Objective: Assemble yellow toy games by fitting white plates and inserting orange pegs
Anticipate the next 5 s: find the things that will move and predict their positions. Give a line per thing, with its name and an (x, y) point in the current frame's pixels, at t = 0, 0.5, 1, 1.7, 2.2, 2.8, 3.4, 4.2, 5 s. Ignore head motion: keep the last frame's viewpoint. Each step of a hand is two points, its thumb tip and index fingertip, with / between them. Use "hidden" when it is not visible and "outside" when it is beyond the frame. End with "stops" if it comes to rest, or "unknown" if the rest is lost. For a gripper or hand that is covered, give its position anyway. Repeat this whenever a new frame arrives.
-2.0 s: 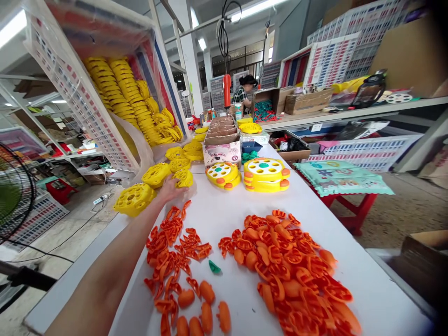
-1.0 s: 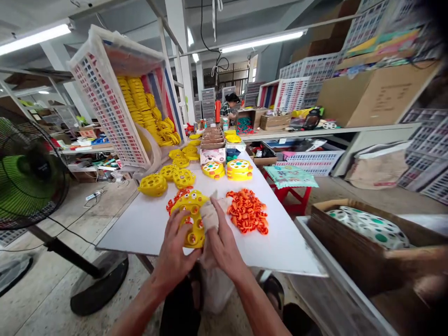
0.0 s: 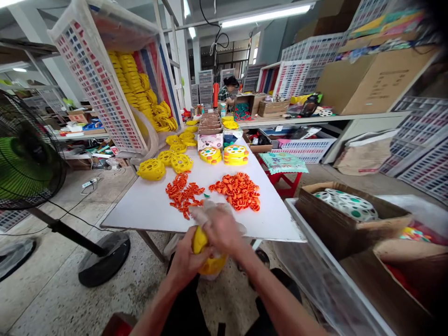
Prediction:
yellow duck toy shell: (208, 252) (197, 245) (187, 238) (184, 253) (170, 233) (170, 244) (164, 222) (147, 230) (164, 254)
beige wiping cloth: (210, 218) (203, 235) (210, 241) (208, 238) (185, 243) (191, 244) (181, 229) (192, 232) (195, 226)
left hand: (212, 246)/(209, 234) (198, 250)/(195, 240) (189, 245)/(177, 236) (187, 245)/(182, 235) (170, 235)/(165, 225) (170, 246)/(163, 235) (161, 223)/(160, 211) (122, 236)/(131, 222) (149, 252)/(157, 243)
right hand: (200, 227)/(197, 228) (190, 243)/(177, 227) (208, 218)/(196, 218) (202, 217)/(195, 226) (181, 258)/(179, 234) (192, 224)/(188, 231) (180, 225)/(184, 213) (203, 204)/(193, 207) (190, 203)/(188, 210)

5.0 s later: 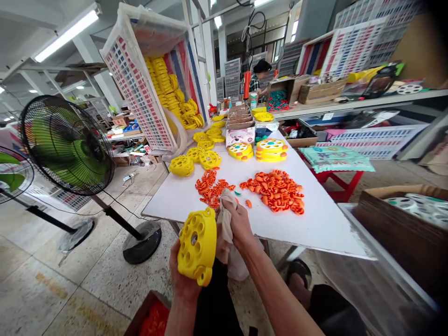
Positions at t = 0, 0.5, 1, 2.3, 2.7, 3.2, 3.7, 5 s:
yellow duck toy shell: (197, 245) (175, 252) (163, 275) (222, 266) (222, 261) (218, 258) (225, 263) (235, 269)
beige wiping cloth: (226, 222) (243, 253) (173, 205) (181, 206) stops
orange crest piece: hidden hidden hidden hidden hidden (222, 176) (231, 194) (237, 243)
left hand: (183, 241)/(190, 234) (154, 256)/(161, 239) (143, 275)/(145, 260) (212, 250)/(213, 244) (212, 244)/(214, 241) (209, 243)/(210, 240) (216, 246)/(218, 241) (236, 262)/(237, 253)
right hand: (222, 198)/(220, 206) (240, 233)/(230, 231) (167, 212)/(167, 197) (249, 223)/(246, 220) (230, 182)/(226, 179) (219, 174)/(220, 174) (233, 193)/(230, 193) (239, 243)/(238, 238)

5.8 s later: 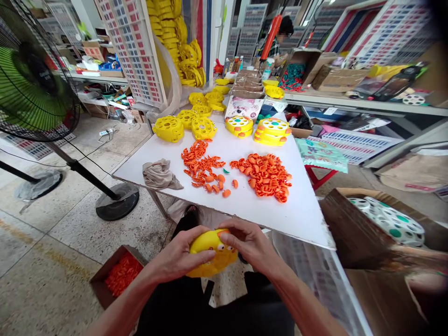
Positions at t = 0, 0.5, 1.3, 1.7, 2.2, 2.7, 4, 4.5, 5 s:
yellow duck toy shell: (212, 254) (209, 261) (209, 246) (210, 262) (208, 249) (205, 245) hidden hidden (192, 225)
orange crest piece: (223, 232) (220, 233) (210, 245) (215, 236) (215, 217) (212, 212) hidden hidden (196, 202)
left hand: (218, 254)/(219, 245) (211, 252)/(213, 240) (196, 260)/(202, 242) (199, 254)/(204, 239) (198, 247)/(203, 226) (197, 235)/(200, 226) unknown
right hand: (220, 236)/(216, 234) (221, 236)/(211, 231) (214, 252)/(206, 233) (221, 239)/(210, 237) (221, 219)/(214, 217) (216, 212)/(209, 211) (208, 145)/(207, 138) (206, 141)/(208, 139) (208, 147)/(208, 146)

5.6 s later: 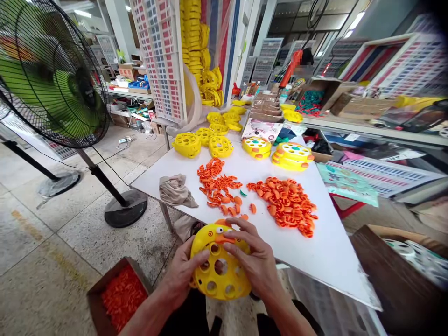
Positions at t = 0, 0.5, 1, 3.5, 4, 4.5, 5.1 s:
yellow duck toy shell: (220, 261) (222, 266) (222, 268) hidden hidden hidden (289, 254)
orange crest piece: (223, 222) (224, 224) (228, 228) hidden hidden hidden (291, 215)
orange beak piece: (224, 239) (228, 239) (228, 243) hidden hidden hidden (294, 232)
white plate with holes and green center: hidden hidden hidden outside outside (308, 271) (299, 270)
right hand: (223, 243)/(223, 236) (228, 243)/(229, 236) (227, 249)/(225, 225) outside outside (341, 288)/(330, 267) (319, 288)/(320, 262)

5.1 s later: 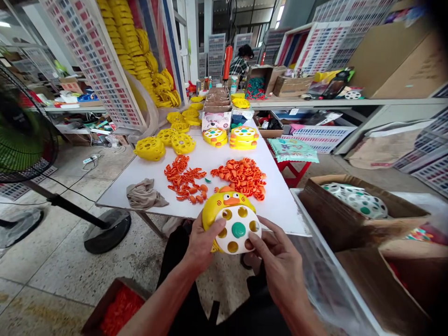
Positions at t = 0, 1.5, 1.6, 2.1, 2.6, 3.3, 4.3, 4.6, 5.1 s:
yellow duck toy shell: (230, 219) (225, 222) (223, 221) (222, 224) (228, 221) (225, 219) (215, 224) (221, 222) (219, 219)
orange crest piece: (227, 189) (213, 186) (212, 185) (212, 186) (213, 188) (211, 187) (202, 196) (215, 190) (214, 191)
orange beak piece: (231, 202) (215, 197) (214, 197) (214, 199) (212, 201) (210, 202) (201, 209) (215, 200) (215, 199)
white plate with holes and green center: (238, 230) (222, 227) (221, 226) (220, 229) (217, 227) (215, 225) (209, 235) (220, 227) (220, 223)
left hand: (226, 219)/(221, 207) (206, 213)/(210, 204) (205, 213)/(210, 204) (204, 215)/(207, 205) (237, 242)/(211, 196) (231, 235)/(204, 198) (212, 216)/(197, 200) (214, 233)/(204, 209) (222, 244)/(211, 220)
right hand: (249, 236)/(256, 219) (250, 242)/(250, 212) (252, 242)/(250, 214) (251, 240)/(247, 221) (237, 251)/(242, 223) (235, 247)/(239, 222) (227, 245)/(233, 227) (240, 232)/(240, 222) (234, 231)/(236, 219)

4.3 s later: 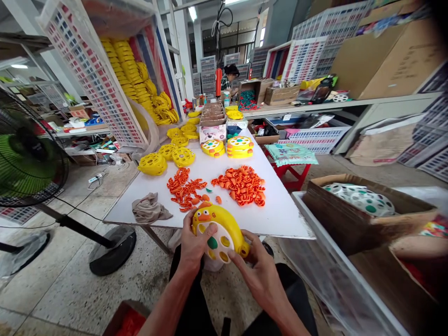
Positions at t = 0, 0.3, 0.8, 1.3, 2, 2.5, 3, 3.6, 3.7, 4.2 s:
yellow duck toy shell: (218, 231) (223, 228) (222, 226) (221, 227) (223, 237) (212, 256) (210, 257) (207, 266) (206, 265) (206, 262)
orange crest piece: (204, 204) (216, 199) (216, 199) (215, 200) (218, 208) (191, 233) (184, 244) (182, 284) (181, 283) (185, 283)
orange beak piece: (204, 217) (217, 208) (216, 207) (216, 208) (220, 217) (197, 242) (191, 251) (190, 280) (190, 279) (194, 278)
white plate with holes and green center: (214, 242) (223, 234) (223, 230) (223, 231) (225, 242) (215, 262) stops
orange oval peg piece: hidden hidden hidden hidden hidden (213, 210) (213, 210) (213, 210) (211, 212) (208, 235)
left hand: (215, 223)/(200, 209) (218, 239)/(207, 217) (226, 250)/(215, 228) (227, 253)/(212, 229) (221, 252)/(215, 235) (204, 251)/(199, 231) (198, 258)/(198, 244) (203, 257)/(205, 245) (202, 256)/(203, 243) (206, 256)/(207, 244)
right hand: (231, 250)/(236, 233) (242, 237)/(242, 227) (237, 237)/(239, 225) (229, 248)/(238, 223) (237, 242)/(239, 238) (229, 255)/(224, 237) (226, 248)/(222, 234) (216, 215)/(210, 210) (212, 213)/(207, 210) (212, 237)/(206, 233)

